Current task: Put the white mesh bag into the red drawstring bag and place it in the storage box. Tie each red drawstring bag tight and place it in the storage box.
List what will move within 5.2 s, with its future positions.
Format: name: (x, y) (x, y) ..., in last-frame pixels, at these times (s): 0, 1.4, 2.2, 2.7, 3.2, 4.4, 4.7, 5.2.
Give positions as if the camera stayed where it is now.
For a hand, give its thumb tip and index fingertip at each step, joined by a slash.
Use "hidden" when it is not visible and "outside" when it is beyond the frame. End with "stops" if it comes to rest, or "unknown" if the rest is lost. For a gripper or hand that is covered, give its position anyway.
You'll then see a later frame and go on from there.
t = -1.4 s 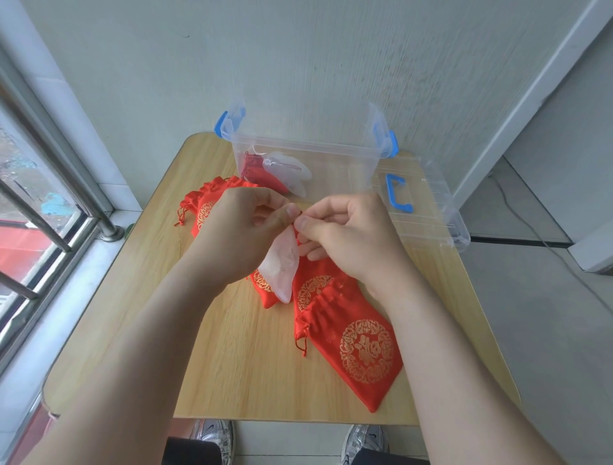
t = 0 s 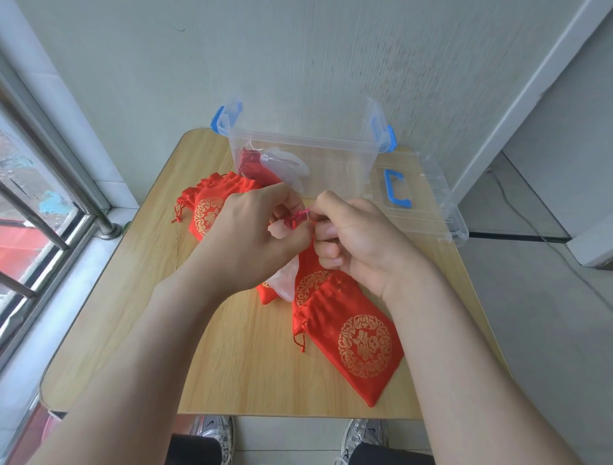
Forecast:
white mesh bag: (284, 276) (282, 266) (273, 265) (272, 272) (263, 245) (307, 110) (306, 130) (304, 165)
left hand: (305, 221)/(298, 222) (291, 213)/(294, 219) (287, 221)/(299, 214) (307, 212)/(303, 222) (287, 172)/(283, 184) (277, 229)/(273, 211) (281, 227)/(275, 214) (291, 263)/(308, 256)
right hand: (311, 210)/(322, 218) (319, 209)/(319, 208) (337, 198)/(335, 178) (352, 181)/(346, 169) (258, 230)/(268, 223) (318, 94)/(324, 107) (283, 115)/(294, 135) (333, 209)/(318, 198)

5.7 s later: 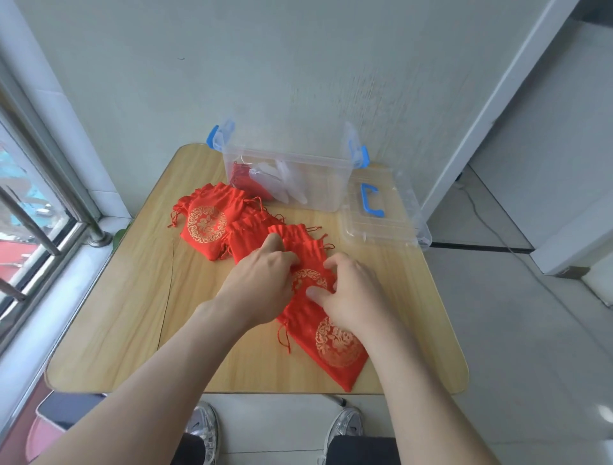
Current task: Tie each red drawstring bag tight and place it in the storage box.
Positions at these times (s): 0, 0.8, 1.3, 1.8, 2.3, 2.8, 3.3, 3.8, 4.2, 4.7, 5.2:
red drawstring bag: (329, 333) (291, 234) (298, 232) (294, 229) (290, 240) (296, 241) (298, 253) (293, 263) (290, 261) (293, 249) (305, 219)
left hand: (283, 271)/(296, 267) (263, 198)/(274, 203) (254, 192)/(256, 203) (239, 194)/(246, 186) (238, 204)/(241, 191) (244, 198)/(244, 186) (233, 200)/(237, 192) (252, 195)/(263, 179) (270, 199)/(281, 187) (306, 211)/(310, 217) (288, 215)/(293, 216)
right hand: (307, 288)/(325, 262) (311, 207)/(318, 191) (328, 188)/(346, 177) (353, 192)/(340, 191) (353, 209)/(335, 212) (359, 207)/(344, 208) (373, 221)/(358, 217) (293, 218)/(296, 212) (287, 212)/(280, 222) (303, 185)/(293, 182) (330, 202)/(312, 182)

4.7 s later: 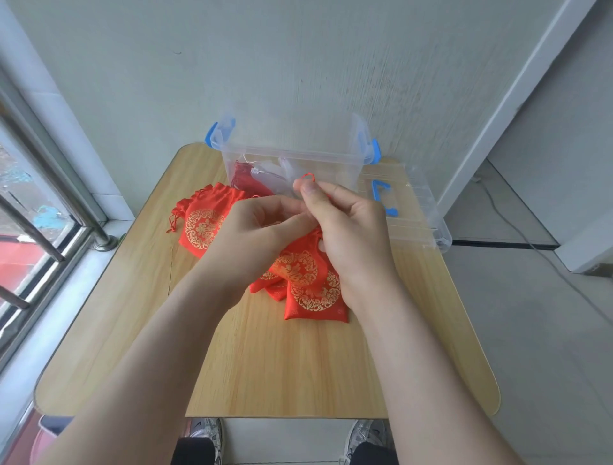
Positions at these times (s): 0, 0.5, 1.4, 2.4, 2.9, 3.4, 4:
red drawstring bag: (297, 258) (311, 223) (282, 235) (305, 239) (298, 236) (295, 247) (297, 255)
left hand: (312, 215)/(316, 220) (292, 219)/(298, 219) (271, 205)/(280, 212) (300, 223)/(299, 238) (297, 246)/(299, 262) (300, 228)/(300, 249) (291, 239)/(299, 245)
right hand: (308, 185)/(297, 182) (339, 203)/(318, 181) (316, 216)/(295, 215) (312, 204)/(298, 213) (309, 204)/(298, 217) (317, 226)/(305, 203) (298, 238)/(290, 226)

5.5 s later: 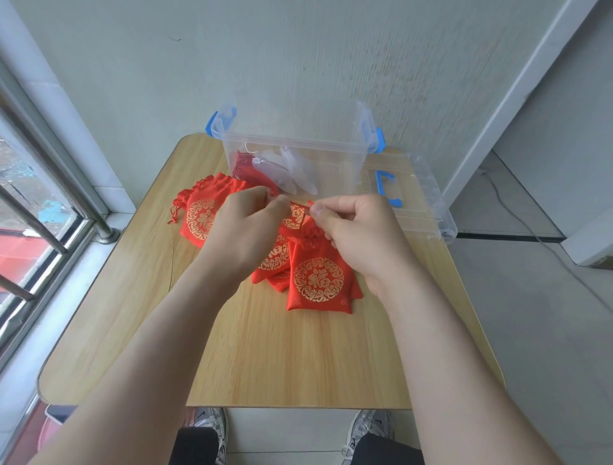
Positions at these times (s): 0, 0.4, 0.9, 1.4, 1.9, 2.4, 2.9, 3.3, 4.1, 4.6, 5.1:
red drawstring bag: (300, 221) (301, 223) (300, 223) (294, 224) (291, 221) (302, 228) (300, 238) (299, 227) (304, 232) (287, 205) (296, 213)
left hand: (281, 195)/(287, 218) (261, 196)/(279, 200) (283, 218)/(281, 224) (283, 256)/(287, 262) (279, 224)/(271, 244) (298, 220)/(290, 228) (293, 219)/(292, 251) (295, 220)/(296, 238) (302, 229)/(304, 232) (292, 230)/(297, 241) (304, 254)/(307, 264)
right hand: (315, 205)/(309, 205) (319, 216)/(314, 218) (328, 229)/(331, 245) (304, 241)/(314, 253) (308, 234)/(292, 228) (305, 242)/(298, 241) (297, 229)/(291, 235) (292, 228)/(299, 229) (311, 222)/(316, 234) (322, 220)/(309, 236) (320, 224)/(310, 221)

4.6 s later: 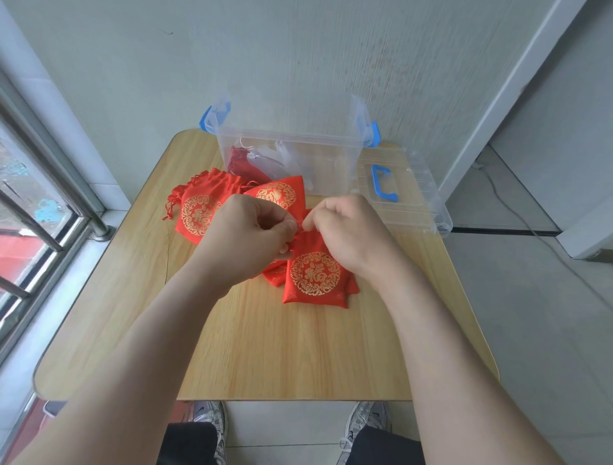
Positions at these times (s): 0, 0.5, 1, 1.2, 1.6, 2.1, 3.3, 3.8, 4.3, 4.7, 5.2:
red drawstring bag: (282, 199) (291, 207) (293, 206) (292, 205) (286, 210) (301, 210) (300, 236) (301, 216) (297, 217) stops
left hand: (287, 224)/(292, 235) (299, 249)/(302, 259) (289, 222)/(295, 233) (287, 225)/(292, 238) (292, 227)/(275, 208) (288, 222)/(290, 210) (300, 222)/(299, 218) (289, 221)/(274, 244) (286, 177)/(268, 244) (287, 194)/(270, 237) (283, 195)/(255, 236)
right hand: (316, 214)/(303, 230) (315, 217)/(304, 215) (287, 234)/(286, 221) (293, 232)/(284, 224) (301, 226)/(285, 227) (308, 223)/(298, 227) (310, 227)/(308, 224) (303, 229)/(300, 225) (302, 224)/(302, 221) (293, 230)/(292, 220) (307, 226)/(305, 231)

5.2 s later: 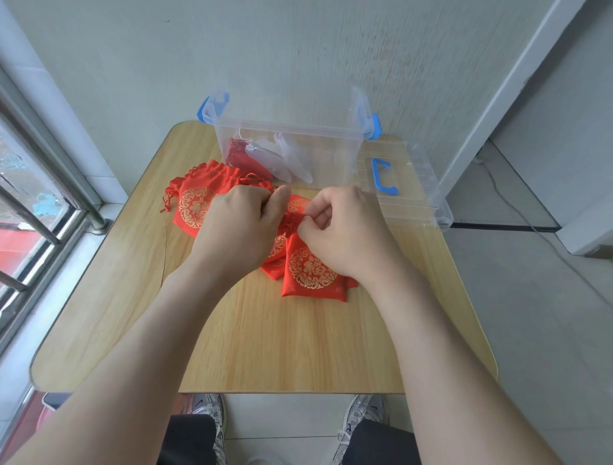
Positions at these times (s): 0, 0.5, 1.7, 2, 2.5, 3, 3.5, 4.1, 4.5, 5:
red drawstring bag: (296, 211) (300, 211) (308, 117) (301, 61) (308, 103) (313, 141) stops
red drawstring bag: (312, 262) (312, 262) (312, 262) (312, 262) (312, 262) (313, 248) (320, 212) (310, 194) (307, 197) (313, 199)
left hand: (282, 187)/(254, 228) (284, 188)/(257, 228) (276, 206)/(284, 201) (304, 224)/(299, 208) (303, 231)/(297, 209) (305, 211)/(300, 199) (294, 185)/(303, 173) (271, 171)/(263, 150) (269, 169)/(273, 167) (280, 175)/(279, 165)
right hand: (306, 219)/(305, 224) (318, 222)/(318, 224) (330, 115)/(323, 123) (325, 60)/(314, 74) (298, 117)/(295, 128) (335, 216)/(340, 189) (349, 174)/(343, 166) (342, 169)/(338, 161) stops

